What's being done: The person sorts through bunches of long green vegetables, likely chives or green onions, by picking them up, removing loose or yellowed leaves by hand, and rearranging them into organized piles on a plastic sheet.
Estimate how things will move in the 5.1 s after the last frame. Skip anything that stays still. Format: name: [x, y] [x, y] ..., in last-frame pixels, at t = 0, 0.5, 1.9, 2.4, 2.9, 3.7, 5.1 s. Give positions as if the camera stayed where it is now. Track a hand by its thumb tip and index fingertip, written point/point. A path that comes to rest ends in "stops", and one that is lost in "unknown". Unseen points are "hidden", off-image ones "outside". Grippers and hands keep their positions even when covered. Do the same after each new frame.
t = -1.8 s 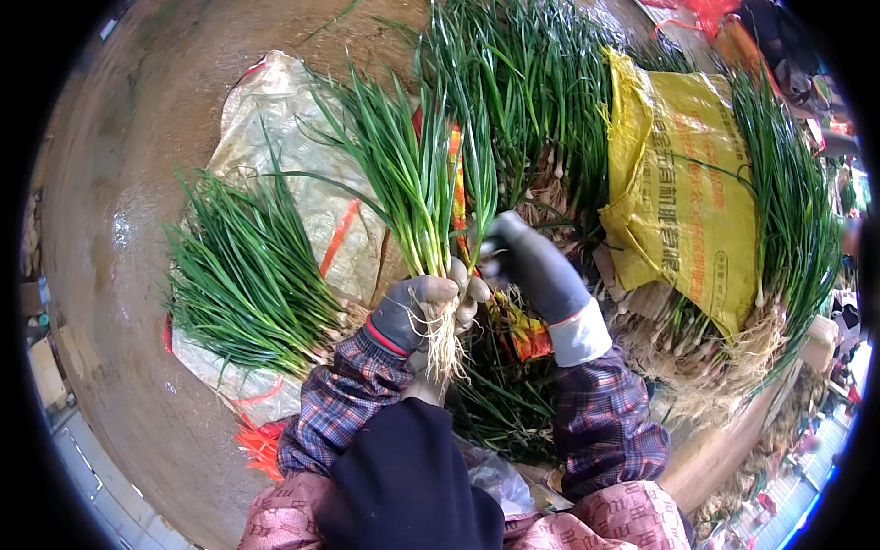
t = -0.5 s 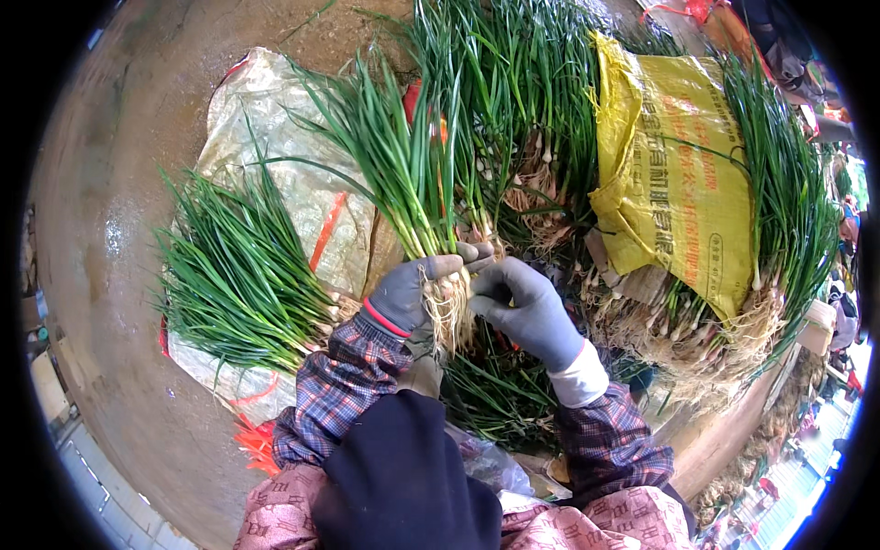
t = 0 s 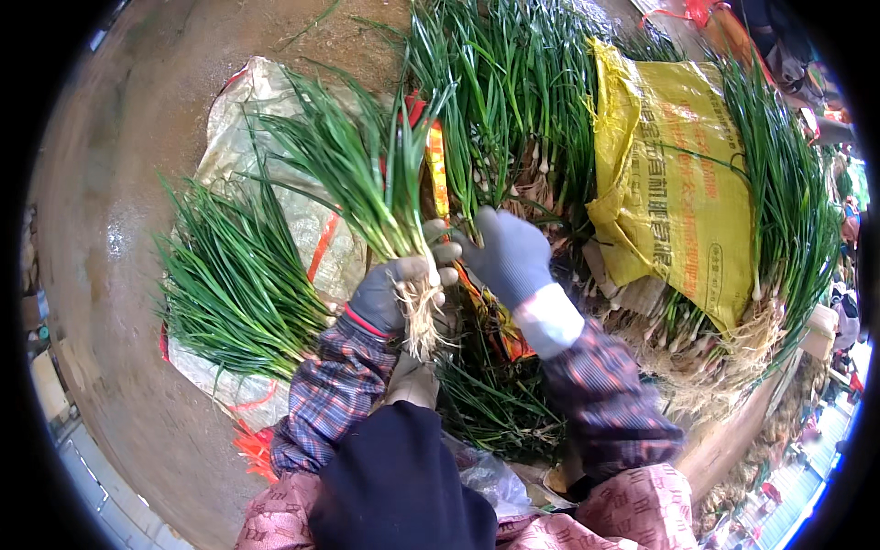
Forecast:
bunch of green onions: [381, 203] [395, 215] [408, 220] [416, 213] [374, 212] [392, 208] [360, 218]
single green onion: hidden hidden hidden [476, 206] [476, 206] [464, 197] [441, 216]
left hand: [419, 261]/[440, 230] [442, 282]/[448, 278] [432, 296]/[452, 284] [445, 314]/[460, 291] [399, 297]/[416, 276] [445, 271]/[460, 263] [389, 308]/[395, 313]
right hand: [466, 236]/[486, 233] [462, 228]/[468, 237] [446, 315]/[460, 311] [490, 182]/[500, 188] [531, 184]/[510, 187] [476, 258]/[472, 264] [562, 177]/[563, 197]

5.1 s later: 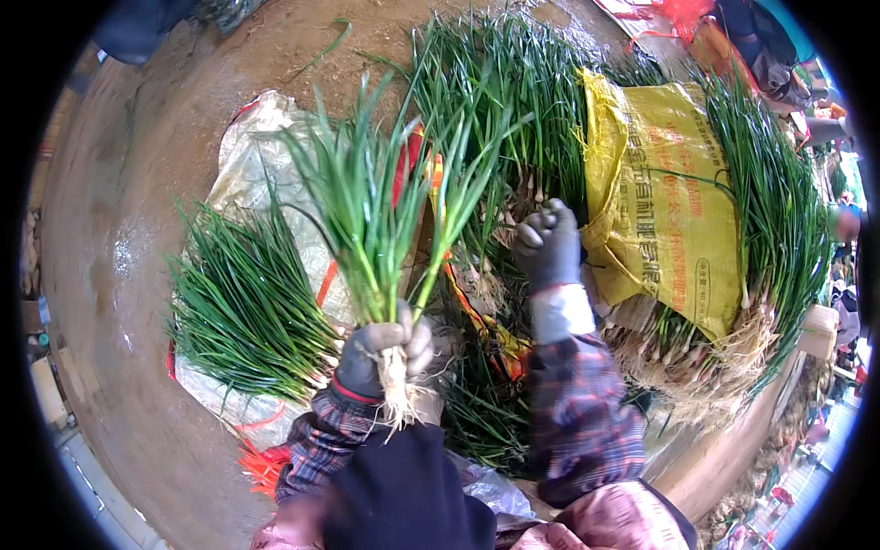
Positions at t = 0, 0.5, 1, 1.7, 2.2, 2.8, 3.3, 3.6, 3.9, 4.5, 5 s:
bunch of green onions: [369, 247] [397, 216] [423, 234] [408, 243] [413, 247] [392, 244] [402, 250] [348, 253] [381, 247] [406, 253] [403, 251]
single green onion: hidden [487, 212] [510, 234] [481, 261] hidden hidden hidden hidden hidden hidden hidden
left hand: [397, 329]/[402, 334] [412, 282]/[448, 260] [454, 296]/[471, 297] [441, 307]/[450, 306] [446, 314]/[457, 312] [411, 309]/[433, 290] [436, 308]/[454, 303] [363, 321]/[387, 287] [410, 312]/[435, 288] [425, 318]/[446, 309] [420, 313]/[446, 299]
right hand: [554, 203]/[556, 223] [480, 236]/[498, 246] [495, 256]/[479, 264] [568, 229]/[559, 250] [457, 273]/[453, 282] [480, 261]/[492, 265] [458, 326]/[466, 314] [493, 241]/[508, 243] [497, 261]/[500, 270] [459, 271]/[457, 275] [480, 283]/[486, 256]

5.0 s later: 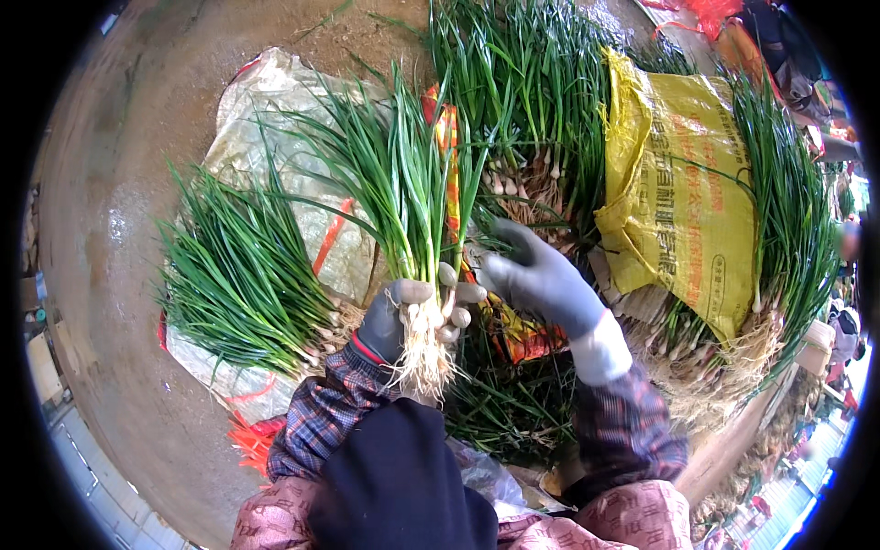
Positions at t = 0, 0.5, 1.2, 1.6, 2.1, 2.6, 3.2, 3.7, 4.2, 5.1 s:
bunch of green onions: [407, 220] [306, 167] [411, 190] [419, 205] [404, 208] [390, 204] [402, 213] [411, 217] [364, 164] [402, 186]
single green onion: hidden hidden [484, 171] [466, 193] [465, 213] [450, 209] hidden hidden hidden hidden
single green onion: hidden hidden hidden hidden hidden hidden hidden hidden [486, 139] [462, 179]
left hand: [422, 289]/[451, 274] [309, 242]/[338, 173] [441, 252]/[459, 253] [448, 272]/[469, 269] [424, 295]/[439, 294] [401, 279]/[422, 282] [422, 278]/[446, 271] [438, 276]/[464, 265] [389, 225]/[420, 194] [426, 261]/[436, 255]
right hand: [489, 260]/[494, 231] [534, 359]/[507, 328] [476, 217]/[464, 226] [472, 202]/[452, 213] [570, 185]/[553, 214] [512, 263]/[509, 267] [468, 231]/[459, 241] [465, 310]/[470, 267] [501, 187]/[516, 195] [469, 216]/[471, 184]

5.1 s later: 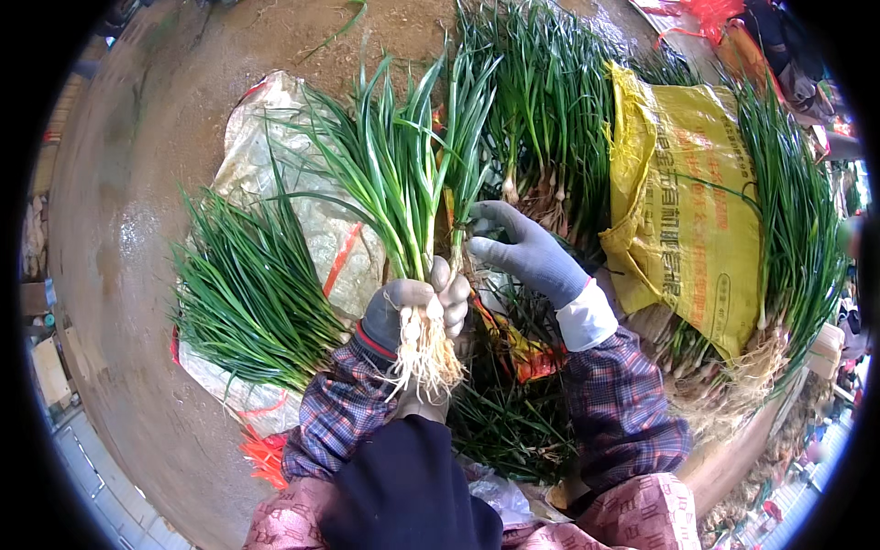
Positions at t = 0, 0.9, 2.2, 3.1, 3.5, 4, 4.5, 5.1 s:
bunch of green onions: [403, 220] [435, 238] [451, 243] [386, 230] [440, 218] [439, 232] [439, 234] [416, 240]
single green onion: [462, 209] [520, 245] [523, 252] hidden hidden hidden hidden hidden
single green onion: hidden hidden hidden [556, 176] [504, 215] [497, 216] [500, 245] hidden
left hand: [427, 292]/[438, 285] [435, 327]/[445, 326] [466, 337]/[480, 327] [397, 305]/[450, 245] [467, 285]/[489, 270] [462, 298]/[480, 290] [466, 302]/[494, 283] [424, 313]/[471, 273]
right hand: [470, 246]/[473, 211] [546, 351]/[542, 326] [603, 200]/[593, 215] [571, 217]/[586, 218] [499, 295]/[501, 300] [491, 225]/[497, 237] [538, 346]/[539, 307] [548, 323]/[558, 311]

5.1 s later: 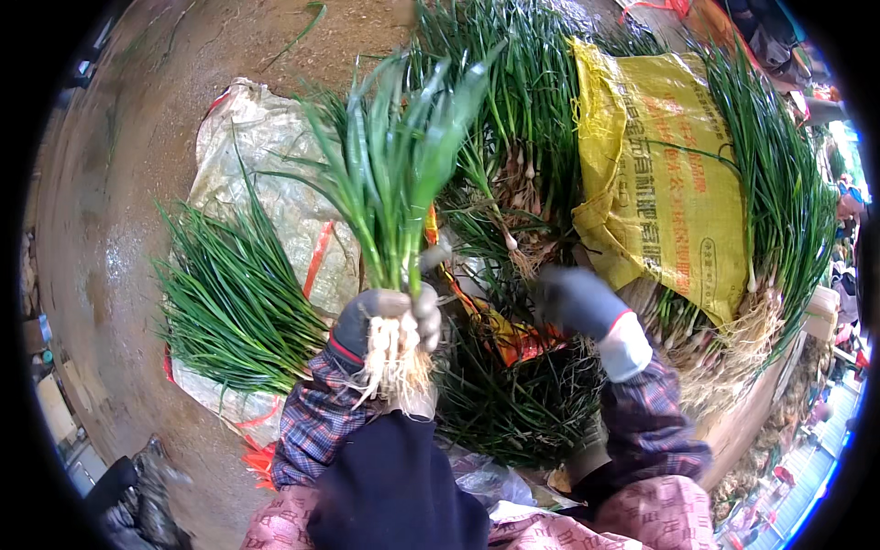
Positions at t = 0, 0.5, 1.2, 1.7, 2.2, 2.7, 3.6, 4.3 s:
bunch of green onions: [385, 227] [377, 214] [387, 230] [389, 233] [384, 234] [370, 180] [376, 212] [394, 222]
single green onion: [488, 197] [466, 162] [434, 223] [426, 240] hidden hidden hidden hidden
single green onion: hidden hidden hidden hidden [464, 137] [485, 122] [453, 200] [453, 214]
left hand: [398, 300]/[445, 257] [411, 288]/[430, 273] [413, 306]/[434, 292] [415, 310]/[433, 298] [406, 318]/[429, 293] [387, 263]/[427, 218] [396, 282]/[422, 261] [426, 296]/[446, 287]
right hand: [531, 302]/[541, 290] [531, 228]/[508, 257] [442, 247]/[445, 262] [487, 305]/[502, 294] [560, 208]/[560, 228] [478, 157]/[496, 163] [452, 209]/[447, 235] [460, 203]/[464, 208]

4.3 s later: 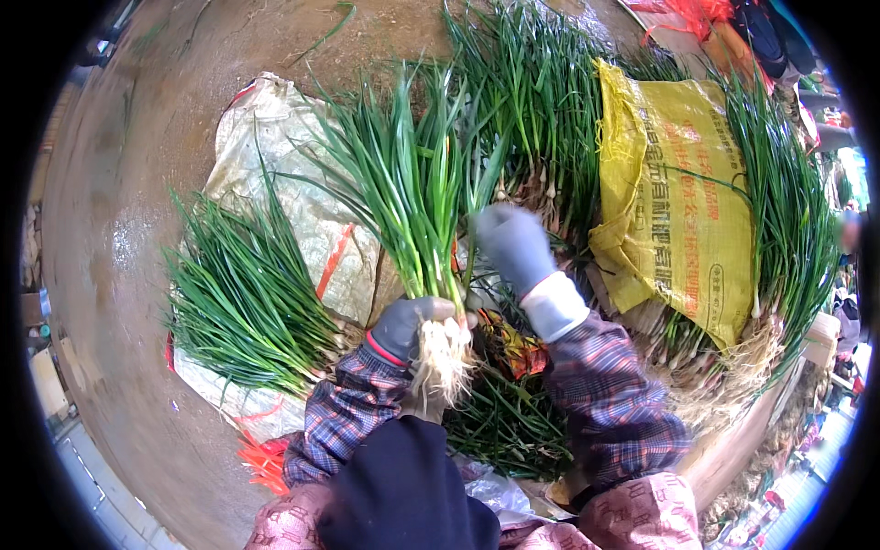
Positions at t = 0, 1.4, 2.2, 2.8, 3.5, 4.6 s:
bunch of green onions: [417, 231] [391, 215] [402, 223] [374, 226] [391, 234] [384, 246]
left hand: [445, 306]/[464, 298] [395, 278]/[429, 266] [413, 300]/[436, 292] [398, 310]/[417, 297] [415, 316]/[427, 335] [394, 329]/[417, 319]
right hand: [481, 216]/[484, 221] [485, 188]/[464, 202] [439, 228]/[437, 238] [472, 282]/[500, 288] [423, 230]/[432, 251] [574, 336]/[579, 348]

